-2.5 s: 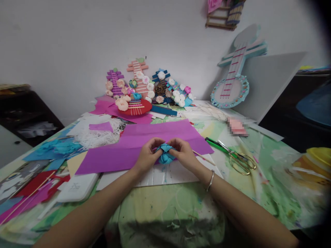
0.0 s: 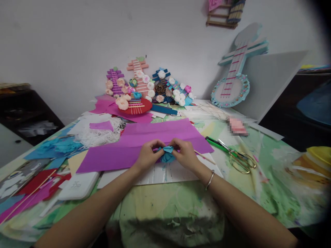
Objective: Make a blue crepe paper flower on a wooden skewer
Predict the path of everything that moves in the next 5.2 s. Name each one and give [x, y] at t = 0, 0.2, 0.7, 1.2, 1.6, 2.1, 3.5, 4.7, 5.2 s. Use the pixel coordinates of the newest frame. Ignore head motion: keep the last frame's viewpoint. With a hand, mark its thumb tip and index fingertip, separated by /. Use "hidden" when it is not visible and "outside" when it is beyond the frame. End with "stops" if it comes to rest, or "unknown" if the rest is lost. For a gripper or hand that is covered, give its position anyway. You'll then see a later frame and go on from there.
left hand: [166, 150]/[165, 148] [167, 151]/[165, 149] [163, 151]/[164, 150] [165, 148]/[162, 141] [165, 151]/[163, 142] [163, 147]/[167, 144] [165, 147]/[163, 143] [165, 147]/[165, 143] [163, 144]/[164, 142]

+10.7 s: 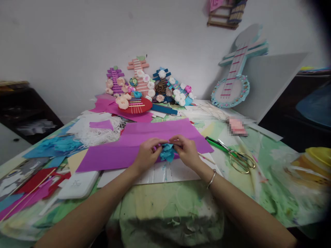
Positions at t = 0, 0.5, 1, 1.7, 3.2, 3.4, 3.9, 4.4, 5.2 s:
left hand: [161, 147]/[168, 143] [163, 146]/[165, 148] [164, 148]/[169, 146] [160, 148]/[164, 144] [165, 153]/[166, 140] [165, 150]/[165, 141] [167, 148]/[166, 146] [164, 150]/[165, 148] [166, 148]/[167, 145]
right hand: [175, 147]/[170, 142] [175, 147]/[168, 141] [174, 148]/[168, 142] [173, 150]/[166, 144] [170, 149]/[167, 146] [171, 148]/[169, 147] [169, 150]/[169, 147] [172, 149]/[171, 148] [172, 147]/[167, 142]

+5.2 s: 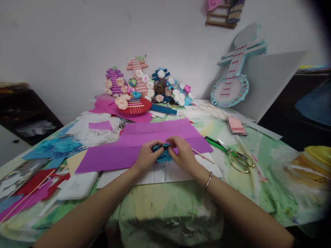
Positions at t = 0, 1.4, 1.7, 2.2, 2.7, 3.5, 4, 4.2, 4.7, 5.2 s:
blue crepe paper flower: [163, 153] [163, 152] [164, 154] [164, 154] [166, 156] [166, 154] [163, 149] [165, 144] [162, 147] [163, 151]
left hand: [165, 148]/[166, 145] [162, 147]/[165, 145] [164, 148]/[166, 147] [163, 149]/[165, 147] [164, 152]/[164, 150] [164, 151]/[164, 148] [167, 151]/[162, 139] [168, 149]/[163, 140] [163, 147]/[163, 140] [163, 148]/[160, 145]
right hand: [171, 148]/[166, 142] [169, 151]/[165, 143] [171, 148]/[166, 147] [170, 152]/[167, 146] [169, 151]/[171, 150] [170, 149]/[166, 144] [174, 149]/[170, 147] [176, 148]/[173, 145] [174, 151]/[171, 148] [168, 151]/[169, 146]

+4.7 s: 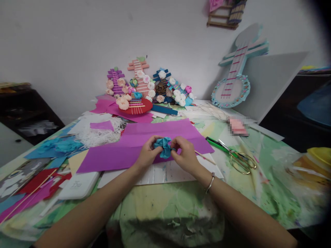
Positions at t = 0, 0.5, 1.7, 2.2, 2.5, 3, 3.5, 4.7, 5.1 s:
blue crepe paper flower: [163, 147] [164, 151] [167, 153] stops
left hand: [164, 148]/[164, 140] [164, 148]/[161, 145] [168, 149]/[166, 148] [167, 146]/[164, 149] [168, 145]/[165, 149] [168, 144]/[166, 148] [170, 151]/[167, 148] [168, 151]/[168, 148] [166, 148]/[168, 147]
right hand: [175, 151]/[172, 148] [169, 151]/[170, 146] [173, 148]/[169, 145] [173, 149]/[168, 146] [171, 150]/[170, 140] [170, 150]/[168, 141] [169, 147]/[169, 145] [174, 146]/[170, 147] [174, 147]/[169, 149]

